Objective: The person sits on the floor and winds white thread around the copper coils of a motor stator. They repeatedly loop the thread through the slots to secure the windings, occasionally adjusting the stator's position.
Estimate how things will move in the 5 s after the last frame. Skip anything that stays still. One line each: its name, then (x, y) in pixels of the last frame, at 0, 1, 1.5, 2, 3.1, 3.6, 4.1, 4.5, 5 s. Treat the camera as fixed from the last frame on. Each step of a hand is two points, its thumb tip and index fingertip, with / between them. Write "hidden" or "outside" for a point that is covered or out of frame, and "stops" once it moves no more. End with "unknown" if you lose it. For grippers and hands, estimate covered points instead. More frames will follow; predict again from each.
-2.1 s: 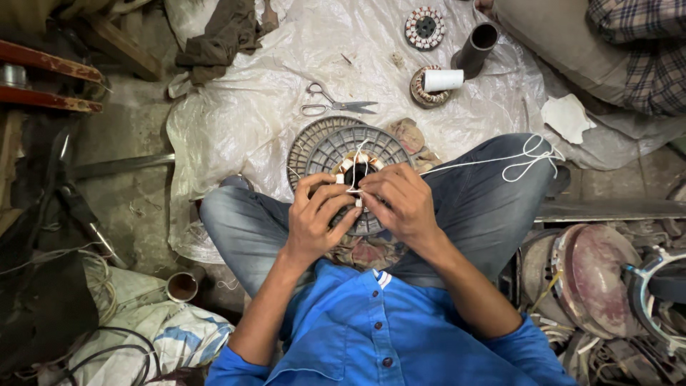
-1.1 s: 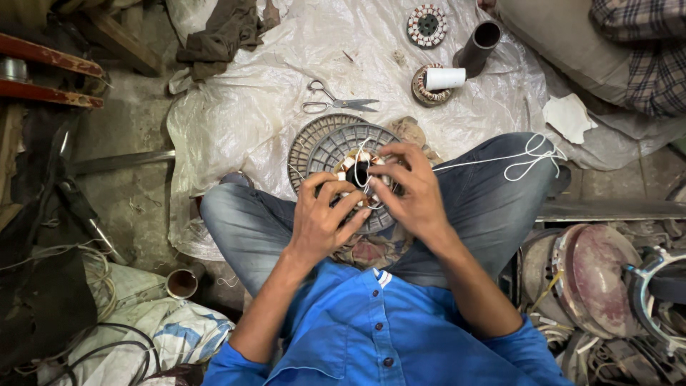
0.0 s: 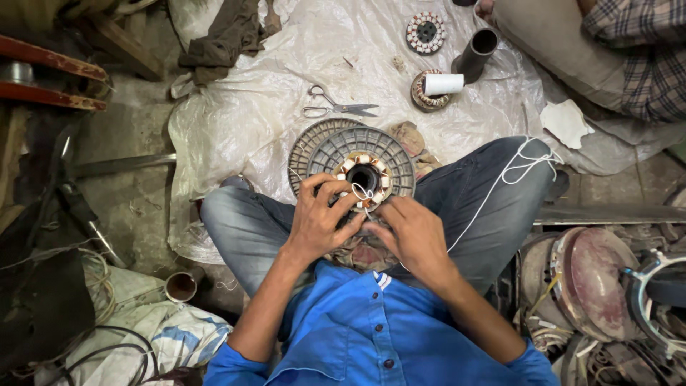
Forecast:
white thread: (472, 222) (452, 254) (445, 252) (436, 224) (467, 197) (467, 196) (376, 180) (355, 237) (326, 214)
left hand: (361, 216)/(358, 197) (356, 212)/(360, 195) (358, 261)/(364, 248) (363, 254)/(364, 241) (354, 275)/(352, 250) (368, 273)/(363, 231) (216, 218)/(210, 205) (336, 247)/(336, 242) (251, 216)/(224, 200)
right hand: (368, 224)/(376, 212) (356, 349)/(354, 339) (374, 336)/(376, 320) (459, 219)/(449, 222) (371, 260)/(374, 249) (378, 258)/(375, 250) (454, 176)/(459, 166) (369, 240)/(374, 231) (397, 222)/(399, 211)

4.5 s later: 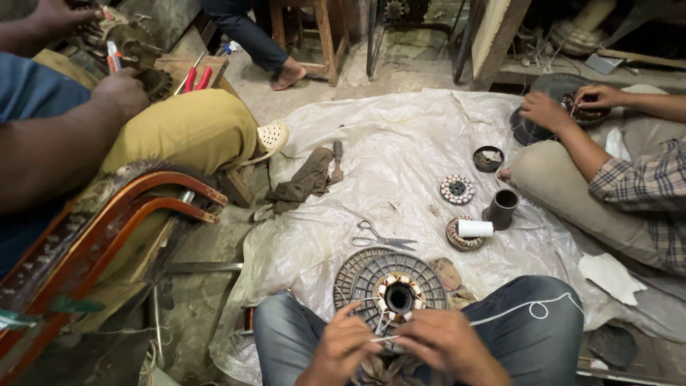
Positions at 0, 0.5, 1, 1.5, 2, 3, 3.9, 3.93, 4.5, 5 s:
white thread: (388, 339) (362, 311) (347, 333) (380, 336) (333, 330) (305, 319) (317, 310) stops
left hand: (370, 348)/(371, 343) (302, 306)/(284, 288) (338, 318)/(342, 323) (364, 340)/(367, 336) outside/(360, 385) (390, 345)/(386, 340) (392, 319)/(384, 309) (394, 321)/(385, 310) (396, 324)/(389, 312) (396, 328)/(397, 314)
right hand: (400, 341)/(404, 332) (427, 327)/(427, 316) (437, 328)/(438, 320) (426, 343)/(424, 333) (447, 311)/(446, 299) (403, 341)/(399, 325) (434, 297)/(430, 292) (432, 298)/(428, 293) (422, 300)/(419, 296) (408, 305)/(408, 294)

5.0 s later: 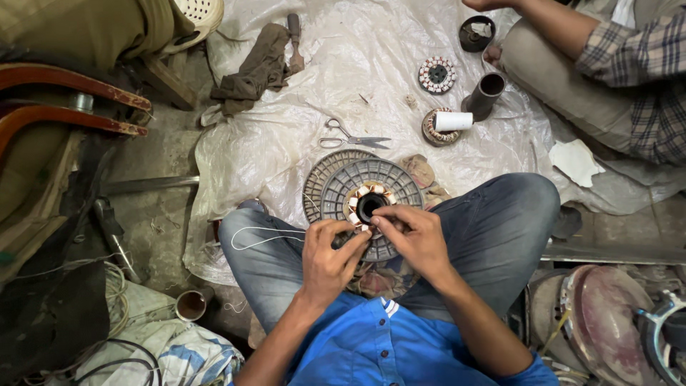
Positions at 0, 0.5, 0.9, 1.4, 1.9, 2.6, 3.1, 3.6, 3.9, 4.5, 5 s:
white thread: (277, 236) (296, 234) (312, 278) (398, 233) (472, 226) (462, 206) (483, 204) (459, 210) (452, 201) (452, 197) (451, 194)
left hand: (364, 245)/(366, 232) (366, 268)/(362, 262) (380, 308)/(385, 293) (354, 271)/(370, 265) (360, 274)/(371, 275) (353, 271)/(363, 269) (355, 272)/(364, 272) (353, 280)/(362, 276) (353, 280)/(365, 279) (364, 203)/(364, 178) (356, 241)/(363, 220)
right hand: (377, 221)/(376, 210) (395, 251)/(396, 228) (373, 310)/(357, 298) (476, 238)/(470, 241) (399, 244)/(408, 223) (531, 177)/(548, 175) (580, 176)/(585, 179) (480, 206)/(481, 210) (486, 198)/(512, 181) (374, 254)/(377, 246) (372, 249)/(376, 243)

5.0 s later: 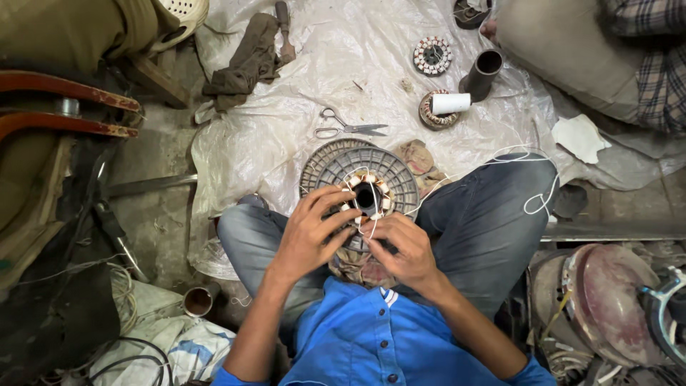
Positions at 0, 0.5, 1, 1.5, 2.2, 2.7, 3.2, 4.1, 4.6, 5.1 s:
white thread: (445, 180) (440, 178) (443, 180) (450, 182) (461, 183) (454, 192) (459, 197) (458, 195) (422, 230) (405, 221)
left hand: (350, 232)/(356, 210) (354, 219)/(353, 207) (360, 226)/(360, 212) (364, 231)/(359, 213) (364, 231)/(359, 211) (356, 232)/(359, 213) (350, 235)/(360, 219) (350, 235)/(358, 220) (361, 264)/(353, 251) (305, 256)/(313, 260)
right hand: (366, 239)/(369, 233) (364, 212)/(368, 207) (371, 203)/(374, 194) (400, 254)/(405, 245) (375, 235)/(388, 214) (368, 267)/(364, 254) (354, 267)/(355, 260) (349, 275)/(353, 266) (434, 227)/(436, 219) (436, 218)/(438, 211)

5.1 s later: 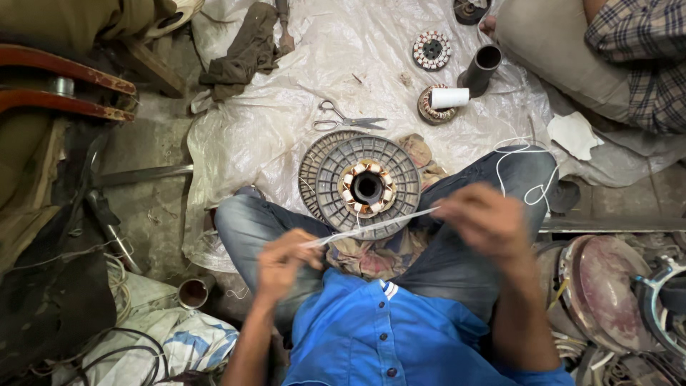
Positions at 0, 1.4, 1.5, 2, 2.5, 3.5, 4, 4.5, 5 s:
white thread: (407, 217) (347, 228) (311, 214) (298, 222) (300, 238) (285, 231) (279, 228) stops
left hand: (307, 251)/(314, 256) (296, 239)/(303, 246) (189, 223)/(204, 222) (219, 226)/(213, 213) (388, 285)/(390, 275) (352, 227)/(349, 229) (359, 232)/(344, 223) (355, 233)/(347, 230) (354, 233)/(347, 230)
right hand: (438, 213)/(441, 206) (396, 227)/(398, 218) (431, 202)/(433, 194) (429, 219)/(432, 203) (389, 315)/(378, 299) (382, 234)/(386, 228) (395, 196)/(391, 195) (394, 194)/(390, 196) (387, 196)/(383, 198)

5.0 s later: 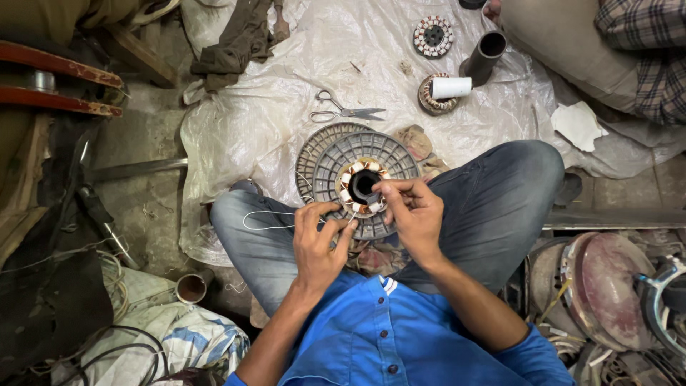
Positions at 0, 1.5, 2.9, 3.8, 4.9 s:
white thread: (277, 221) (439, 205) (442, 194) (479, 158) (471, 158)
left hand: (354, 225)/(346, 223) (337, 238)/(357, 237) (349, 247)/(358, 245) (360, 252)/(373, 249) (367, 218)/(364, 199)
right hand: (387, 188)/(383, 189) (510, 184)/(503, 191) (488, 184)/(483, 186) (429, 191)/(438, 179) (373, 218)/(376, 213)

